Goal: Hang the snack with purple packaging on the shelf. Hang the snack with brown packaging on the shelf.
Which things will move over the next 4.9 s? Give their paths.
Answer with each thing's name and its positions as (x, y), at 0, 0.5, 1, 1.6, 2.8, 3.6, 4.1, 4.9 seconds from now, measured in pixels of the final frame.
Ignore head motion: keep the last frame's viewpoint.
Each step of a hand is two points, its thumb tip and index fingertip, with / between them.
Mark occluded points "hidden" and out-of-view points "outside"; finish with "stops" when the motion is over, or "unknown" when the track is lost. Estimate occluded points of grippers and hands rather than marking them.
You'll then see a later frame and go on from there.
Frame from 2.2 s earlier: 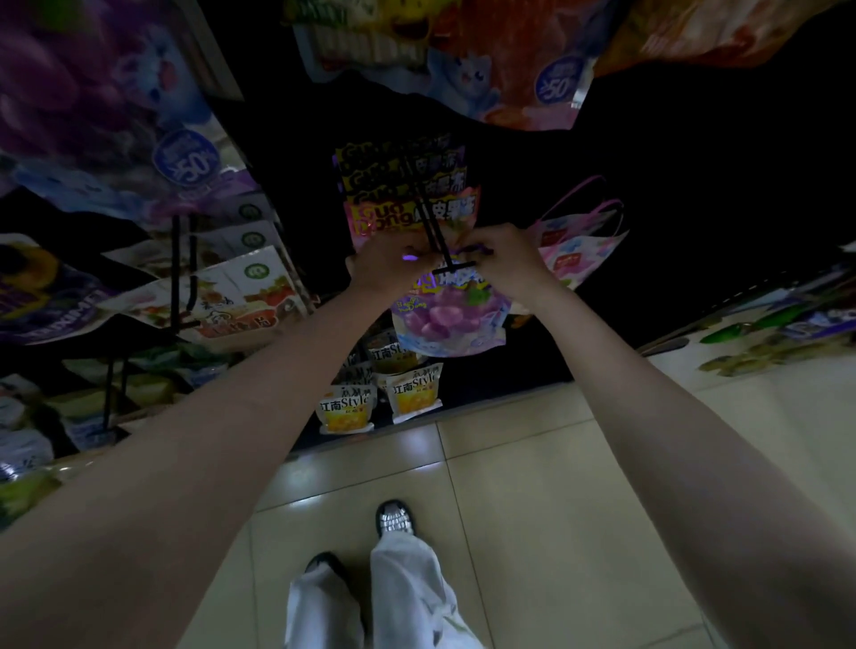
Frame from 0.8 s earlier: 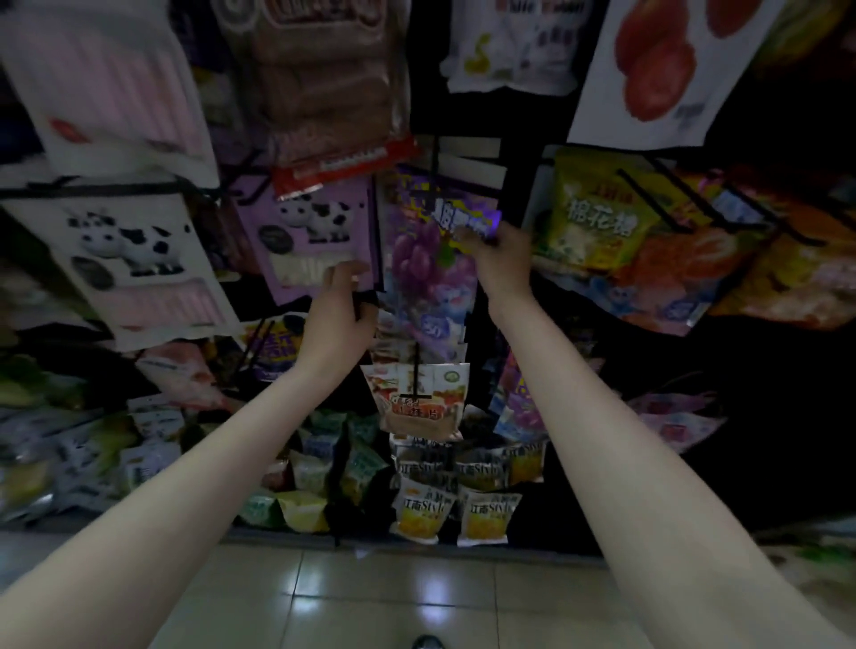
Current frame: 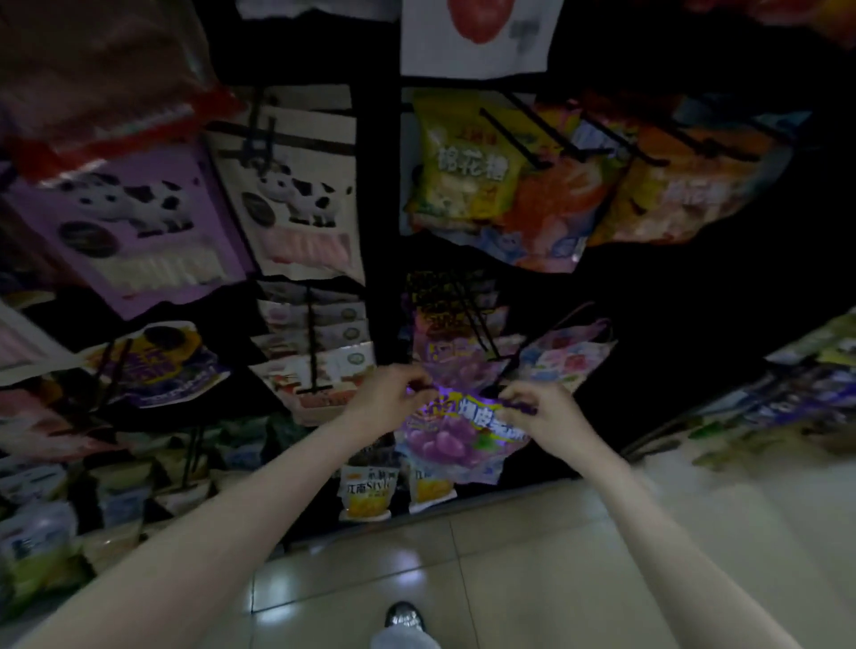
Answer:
purple grape jelly bag: (455, 434) (474, 393) (474, 389) (460, 384) stops
brown hawthorn slices bag: (100, 74) (100, 74) (100, 74) (100, 74) (100, 74) outside outside outside
left hand: (435, 390)/(428, 395) (467, 353)/(460, 359) (461, 344)/(454, 353) (420, 332)/(436, 328) (157, 274)/(175, 246) outside outside outside
right hand: (497, 418)/(498, 413) (515, 351)/(515, 352) (506, 342)/(507, 342) (511, 313)/(503, 308) (347, 214)/(352, 204) outside outside outside

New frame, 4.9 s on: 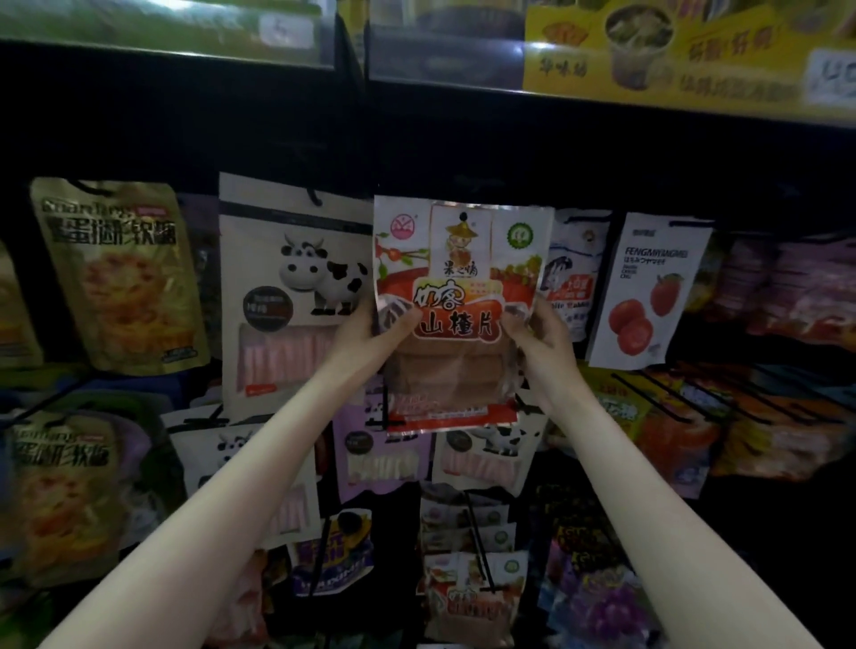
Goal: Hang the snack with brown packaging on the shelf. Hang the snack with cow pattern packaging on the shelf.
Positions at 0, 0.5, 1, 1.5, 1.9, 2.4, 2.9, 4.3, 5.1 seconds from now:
brown hawthorn slices bag: (455, 314) (430, 296) (507, 500) outside (488, 614) (486, 625) (476, 623) stops
purple cow pattern snack bag: hidden hidden (439, 300) (439, 300) (439, 300) (439, 300) (439, 300) (441, 286) (461, 426)
left hand: (422, 313)/(410, 293) (386, 279)/(384, 265) (467, 426)/(454, 366) (483, 616)/(485, 612) (462, 573)/(459, 578) (455, 560)/(455, 574) (439, 530)/(442, 504) (418, 315)/(416, 327) (396, 411)/(369, 372)
right hand: (501, 312)/(498, 294) (487, 258)/(513, 213) (540, 370)/(545, 372) (536, 614)/(541, 622) (509, 573)/(506, 576) (502, 561)/(497, 562) (554, 488)/(560, 472) (498, 358)/(508, 331) (482, 413)/(511, 317)

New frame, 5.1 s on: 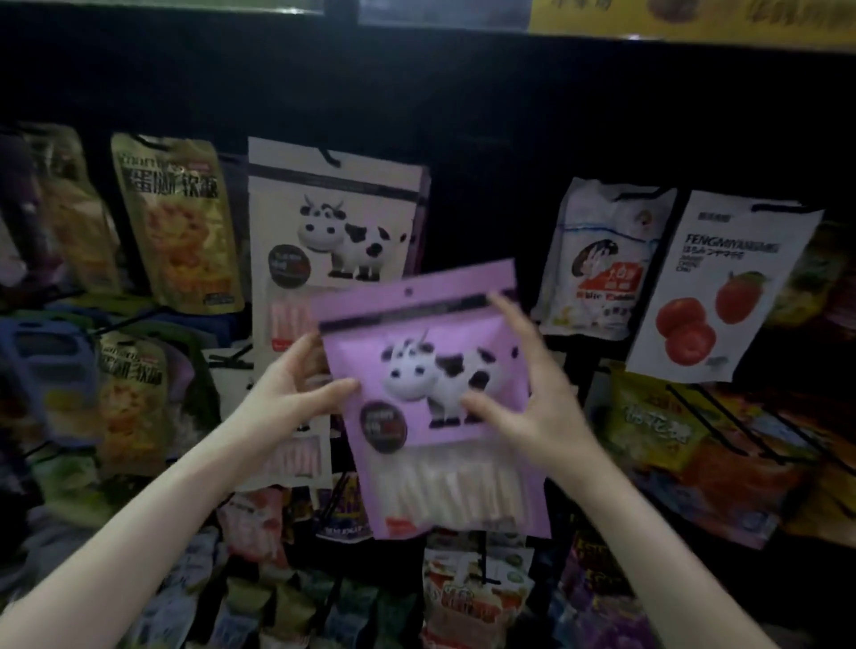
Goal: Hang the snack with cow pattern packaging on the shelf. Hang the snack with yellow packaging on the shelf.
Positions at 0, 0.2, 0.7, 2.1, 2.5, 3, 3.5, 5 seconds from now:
purple cow pattern snack bag: (435, 401) (420, 473) (401, 476) (389, 412) stops
white cow bag of pink strips: (332, 241) (332, 241) (332, 241) (322, 235) (390, 309) (497, 547) (516, 506) (501, 433)
yellow and purple prune pouch: hidden hidden hidden hidden (346, 229) (346, 229) (346, 229) (369, 244)
left hand: (368, 374)/(355, 333) (346, 415)/(338, 371) (357, 448)/(381, 410) (239, 262)/(210, 194) (317, 323)/(285, 218) (463, 486)/(436, 401) (482, 449)/(475, 383) (302, 312)/(283, 265)
right hand: (453, 391)/(494, 292) (434, 463)/(439, 397) (399, 462)/(422, 398) (350, 293)/(402, 240) (417, 334)/(479, 243) (518, 531)/(554, 456) (542, 496)/(578, 432) (371, 304)/(415, 254)

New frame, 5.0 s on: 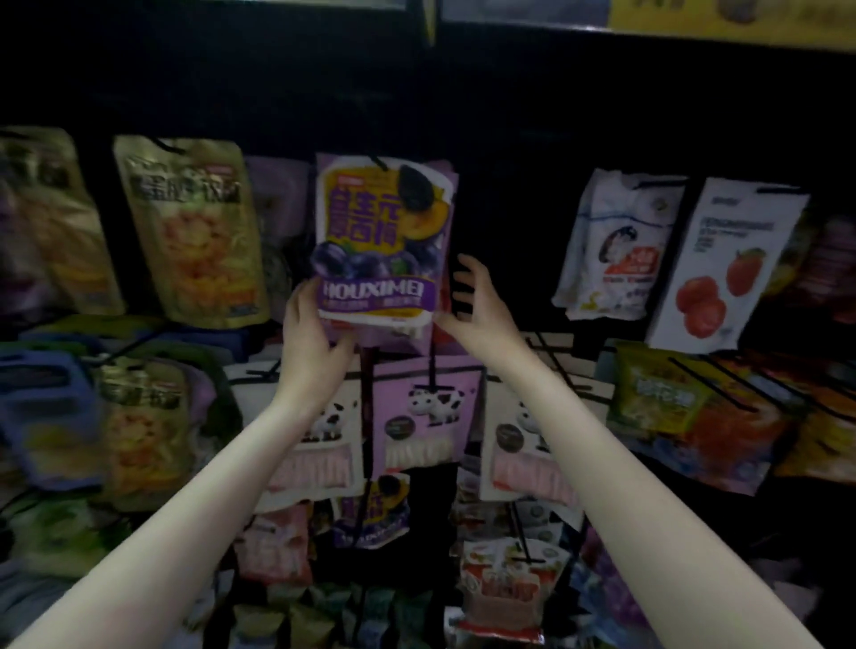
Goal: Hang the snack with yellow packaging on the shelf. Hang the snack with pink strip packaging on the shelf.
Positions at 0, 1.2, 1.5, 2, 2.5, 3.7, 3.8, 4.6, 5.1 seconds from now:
purple cow pattern snack bag: (425, 415) (425, 415) (425, 415) (425, 415) (425, 415) (425, 415) (425, 415) (416, 412) (396, 421)
yellow and purple prune pouch: (381, 245) (450, 519) (529, 621) outside (359, 615) (351, 564) (352, 554) (343, 537) (343, 537)
left hand: (349, 318)/(324, 271) (437, 482)/(451, 406) (501, 567)/(509, 504) (493, 625)/(493, 638) (328, 578)/(330, 582) (325, 528)/(331, 527) (321, 529)/(329, 516) (373, 434)/(368, 408) (370, 401)/(381, 396)
right hand: (425, 304)/(458, 252) (512, 449)/(515, 393) (570, 565)/(565, 530) (546, 615)/(542, 599) (393, 572)/(369, 573) (390, 554)/(374, 529) (385, 561)/(372, 523) (428, 413)/(450, 389) (464, 384)/(482, 347)

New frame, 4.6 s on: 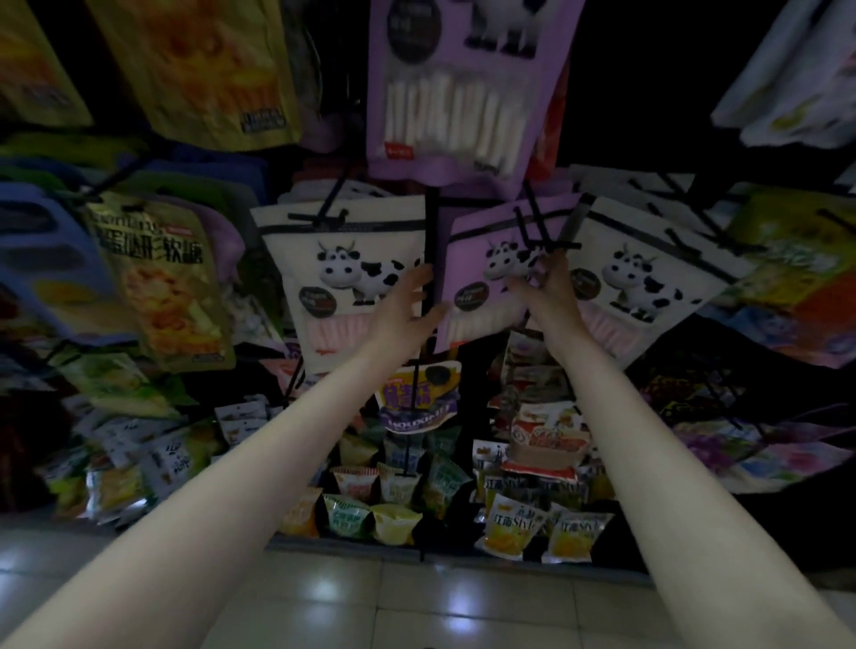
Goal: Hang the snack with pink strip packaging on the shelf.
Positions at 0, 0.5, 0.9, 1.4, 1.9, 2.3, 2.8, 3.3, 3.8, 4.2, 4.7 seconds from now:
purple cow pattern snack bag: (495, 274) (502, 290) (485, 290) (485, 290) (485, 290) (485, 290) hidden hidden hidden hidden hidden
purple cow pattern snack bag: (461, 87) (461, 87) outside (504, 23) outside (494, 11) (529, 271) (501, 336) (517, 330) (503, 278) (503, 278)
left hand: (445, 301)/(434, 268) (447, 261)/(462, 254) (421, 150)/(426, 94) (361, 32)/outside (485, 137)/(447, 29) (420, 11)/outside (476, 194)/(440, 29) (476, 301)/(488, 219) (472, 290)/(485, 227) (436, 220)/(454, 172) (339, 235)/(346, 191)
right hand: (505, 275)/(530, 246) (578, 240)/(607, 187) (515, 22)/outside outside outside outside (633, 123)/outside (551, 307)/(562, 242) (560, 282)/(559, 226) (587, 113)/(610, 48) (497, 107)/(541, 70)

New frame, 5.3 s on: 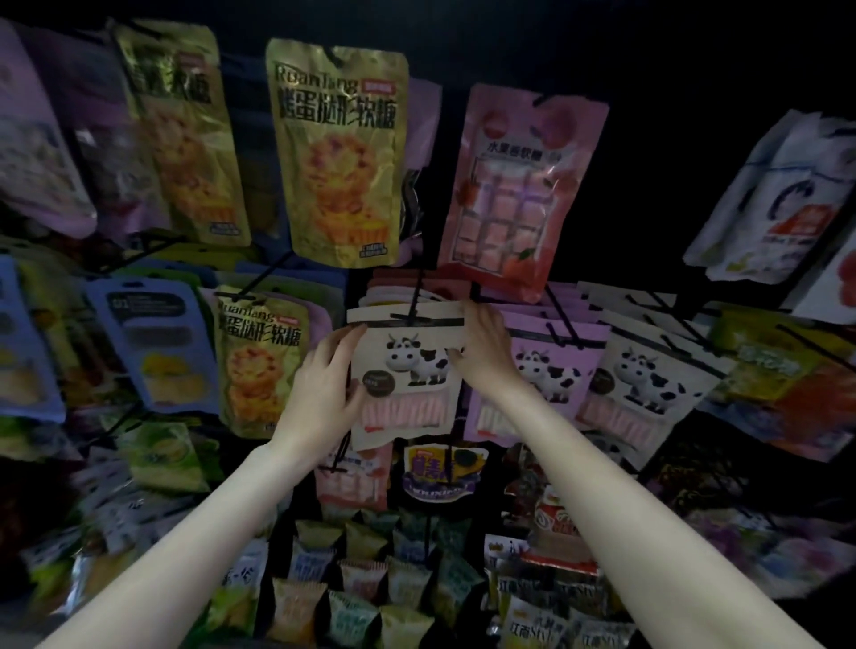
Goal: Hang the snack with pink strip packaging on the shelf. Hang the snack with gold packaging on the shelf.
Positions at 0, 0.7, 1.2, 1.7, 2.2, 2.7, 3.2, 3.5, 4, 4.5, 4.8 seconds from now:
white cow bag of pink strips: (405, 375) (458, 447) (663, 490) (665, 404) (657, 411) (649, 410) (637, 376) (638, 386) stops
yellow and purple prune pouch: hidden (414, 345) (414, 345) (414, 345) (414, 345) (414, 345) (414, 345) (414, 345) (401, 355) (443, 519) (446, 561)
left hand: (356, 379)/(363, 322) (411, 400)/(416, 354) (641, 401)/(639, 398) (656, 340)/(650, 334) (650, 350)/(647, 343) (647, 342)/(642, 337) (585, 414)/(599, 385) (442, 405)/(452, 374) (332, 403)/(344, 373) (422, 462)/(418, 449) (419, 503)/(434, 489)
right hand: (452, 345)/(465, 294) (501, 394)/(522, 402) (724, 421)/(739, 396) (720, 401)/(706, 367) (701, 409)/(686, 365) (691, 411)/(678, 362) (641, 415)/(634, 366) (512, 433)/(510, 384) (433, 353)/(434, 364) (481, 486)/(489, 456) (473, 524)/(461, 490)

